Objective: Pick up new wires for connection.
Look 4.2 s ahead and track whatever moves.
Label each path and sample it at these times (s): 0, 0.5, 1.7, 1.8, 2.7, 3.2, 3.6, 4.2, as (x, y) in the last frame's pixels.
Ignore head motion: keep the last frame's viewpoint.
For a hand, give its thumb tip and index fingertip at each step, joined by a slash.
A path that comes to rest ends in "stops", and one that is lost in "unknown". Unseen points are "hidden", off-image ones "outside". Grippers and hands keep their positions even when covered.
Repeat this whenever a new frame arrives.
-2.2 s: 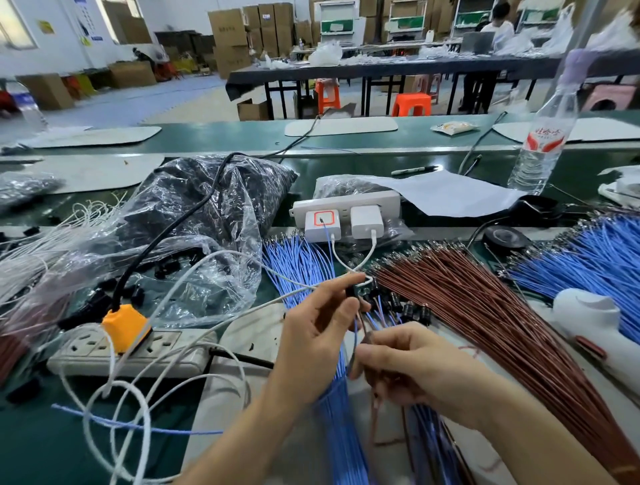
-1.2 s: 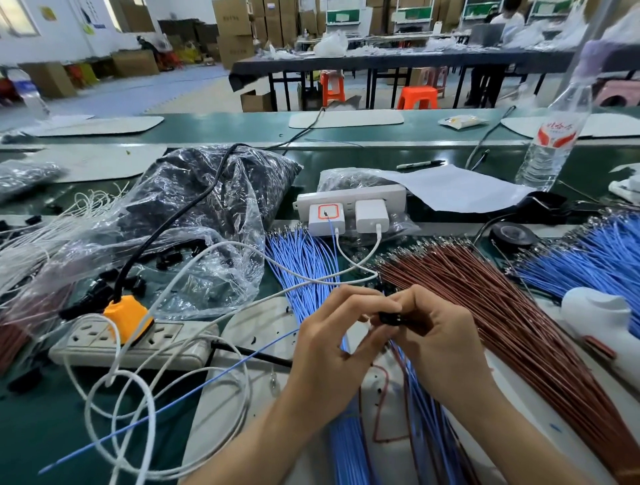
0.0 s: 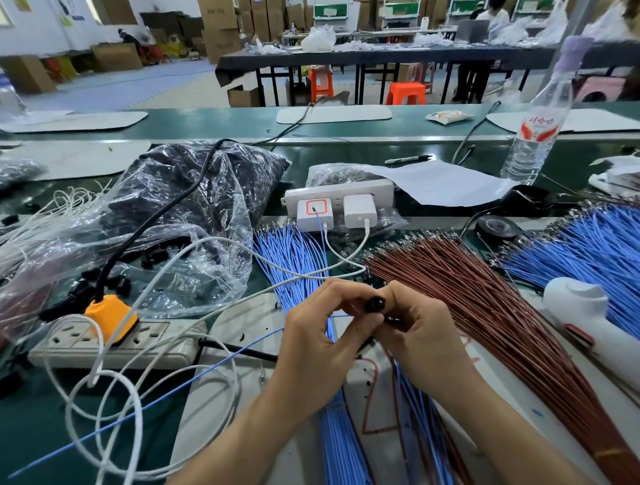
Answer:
black connector with blue and brown wires: (374, 304) (374, 309) (355, 287) (353, 289) (359, 303) (353, 312) (353, 314) (360, 317)
left hand: (380, 311)/(379, 295) (377, 317)/(378, 299) (352, 293)/(357, 274) (352, 294)/(358, 273) (364, 308)/(374, 278) (372, 310)/(378, 296) (369, 312)/(373, 307) (366, 311)/(369, 308)
right hand: (359, 320)/(367, 320) (359, 323)/(366, 320) (354, 261)/(346, 253) (361, 265)/(348, 259) (371, 296)/(373, 292) (376, 300)/(378, 311) (378, 300)/(375, 309) (366, 308)/(368, 318)

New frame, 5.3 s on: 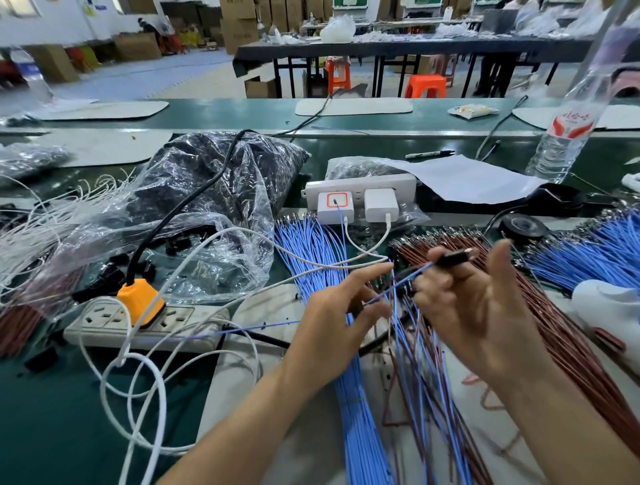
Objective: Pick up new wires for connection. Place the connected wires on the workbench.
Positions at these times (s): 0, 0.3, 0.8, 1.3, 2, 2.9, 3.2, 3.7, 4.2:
black connector with blue and brown wires: (445, 261) (469, 264) (452, 327) hidden hidden hidden hidden hidden hidden
single blue wire: hidden hidden hidden hidden (366, 295) (419, 284) (440, 251) stops
left hand: (393, 298)/(396, 263) (375, 298)/(390, 287) (453, 470)/(486, 429) (347, 308)/(318, 300) (369, 266)/(366, 284) (411, 407)/(386, 370) (300, 303)/(297, 308) (214, 254)/(214, 251) (197, 248)/(207, 251)
right hand: (493, 246)/(429, 255) (527, 233)/(499, 234) (421, 272)/(435, 260) (357, 320)/(375, 327) (355, 319)/(359, 330) (431, 260)/(429, 273) (424, 265)/(419, 270) (427, 264)/(408, 270) (425, 267)/(406, 271)

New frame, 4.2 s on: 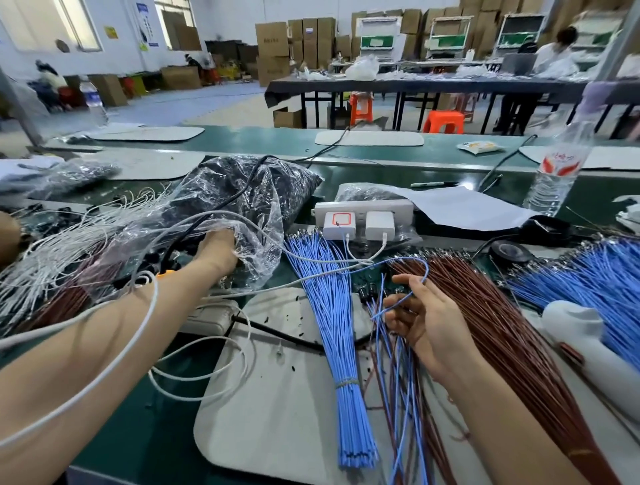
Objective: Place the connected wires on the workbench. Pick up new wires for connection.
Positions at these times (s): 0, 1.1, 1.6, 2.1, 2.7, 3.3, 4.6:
single blue wire: (423, 261) (435, 253) (424, 251) (425, 252) (428, 255) (427, 260) (407, 265)
left hand: (218, 252)/(226, 256) (373, 298)/(378, 282) (378, 295)/(379, 283) (379, 295)/(380, 283) (376, 297)/(380, 281) (373, 295)/(375, 281) (383, 302)/(368, 299)
right hand: (409, 277)/(391, 279) (412, 271)/(405, 262) (399, 276)/(395, 271) (396, 277)/(393, 277) (408, 272)/(394, 277) (388, 284)/(385, 285) (414, 267)/(399, 268)

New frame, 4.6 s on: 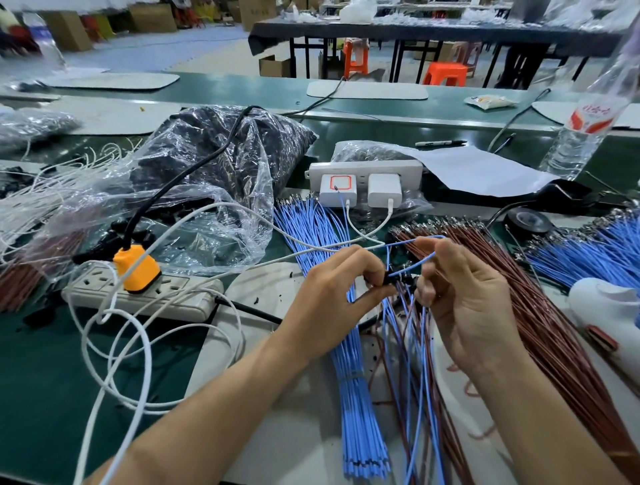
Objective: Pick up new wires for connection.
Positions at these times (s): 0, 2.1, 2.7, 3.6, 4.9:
single blue wire: (425, 240) (422, 227) (326, 229) (317, 229) (314, 229)
small black connector: (385, 278) (569, 243) (402, 266) (398, 268) (396, 266)
left hand: (392, 282)/(375, 280) (277, 226)/(294, 213) (391, 268)/(397, 256) (384, 271)/(393, 270) (382, 271)/(383, 262)
right hand: (437, 244)/(415, 245) (581, 231)/(606, 241) (388, 271)/(406, 256) (385, 275)/(389, 249) (384, 274)/(397, 255)

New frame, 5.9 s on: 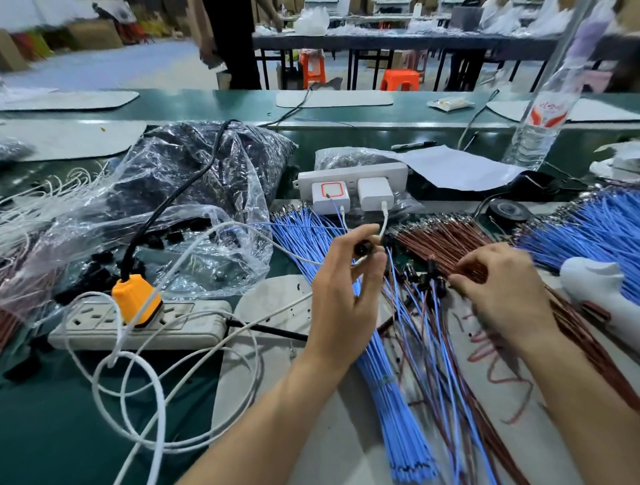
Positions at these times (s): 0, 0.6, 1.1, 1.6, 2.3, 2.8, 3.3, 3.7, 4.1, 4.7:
single blue wire: (305, 226) (308, 226) (316, 231) (242, 236) (300, 226) (295, 223) (286, 223) (275, 225) (281, 226) (287, 214)
small black connector: (364, 247) (371, 253) (386, 264) (291, 227) (400, 274) (403, 275) (402, 276) (397, 268) (389, 253) (382, 251)
single brown wire: (462, 272) (482, 255) (407, 312) (457, 244) (402, 179) (378, 266) (367, 266) (345, 288) (291, 258) (369, 240)
left hand: (376, 252)/(379, 231) (387, 253)/(394, 238) (404, 261)/(408, 234) (306, 219)/(310, 197) (415, 276)/(413, 262) (418, 280)/(416, 268) (411, 283)/(411, 261) (408, 271)/(406, 245) (399, 265)/(394, 252) (384, 254)/(388, 242)
right hand: (449, 279)/(458, 271) (476, 247)/(477, 252) (413, 261)/(414, 251) (453, 254)/(457, 232) (477, 225)/(457, 225) (455, 242)/(436, 239) (439, 245)/(426, 244) (411, 266)/(397, 249) (401, 275)/(402, 271) (380, 346)/(387, 359)

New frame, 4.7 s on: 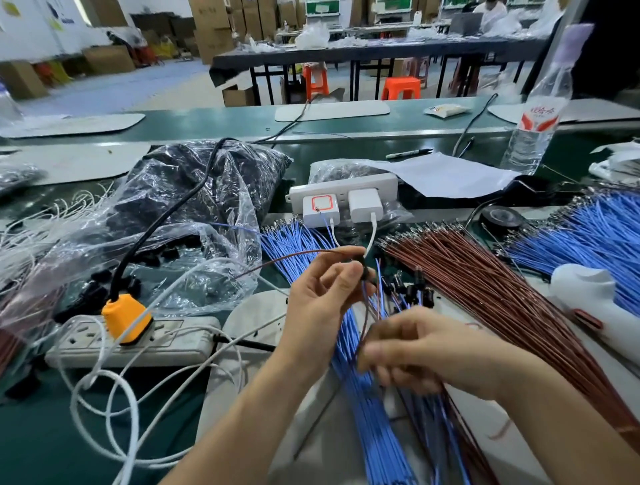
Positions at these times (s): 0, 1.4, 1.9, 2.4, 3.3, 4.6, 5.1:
single blue wire: (265, 233) (284, 232) (293, 241) (292, 244) (289, 242) (289, 249) (295, 248)
small black connector: (360, 266) (382, 275) (399, 290) (397, 290) (392, 287) (397, 295) (402, 309)
single brown wire: (345, 256) (384, 347) (390, 366) (389, 370) (387, 368) (393, 374) (393, 383)
left hand: (361, 269)/(366, 257) (385, 278)/(394, 255) (395, 293)/(402, 273) (397, 295)/(400, 276) (392, 293)/(393, 273) (399, 300)/(396, 280) (404, 315)/(404, 297)
right hand: (355, 363)/(364, 375) (362, 319)/(372, 329) (380, 301)/(399, 298) (379, 301)/(396, 301) (381, 300)/(381, 293) (382, 302)/(380, 295) (394, 317)/(376, 291)

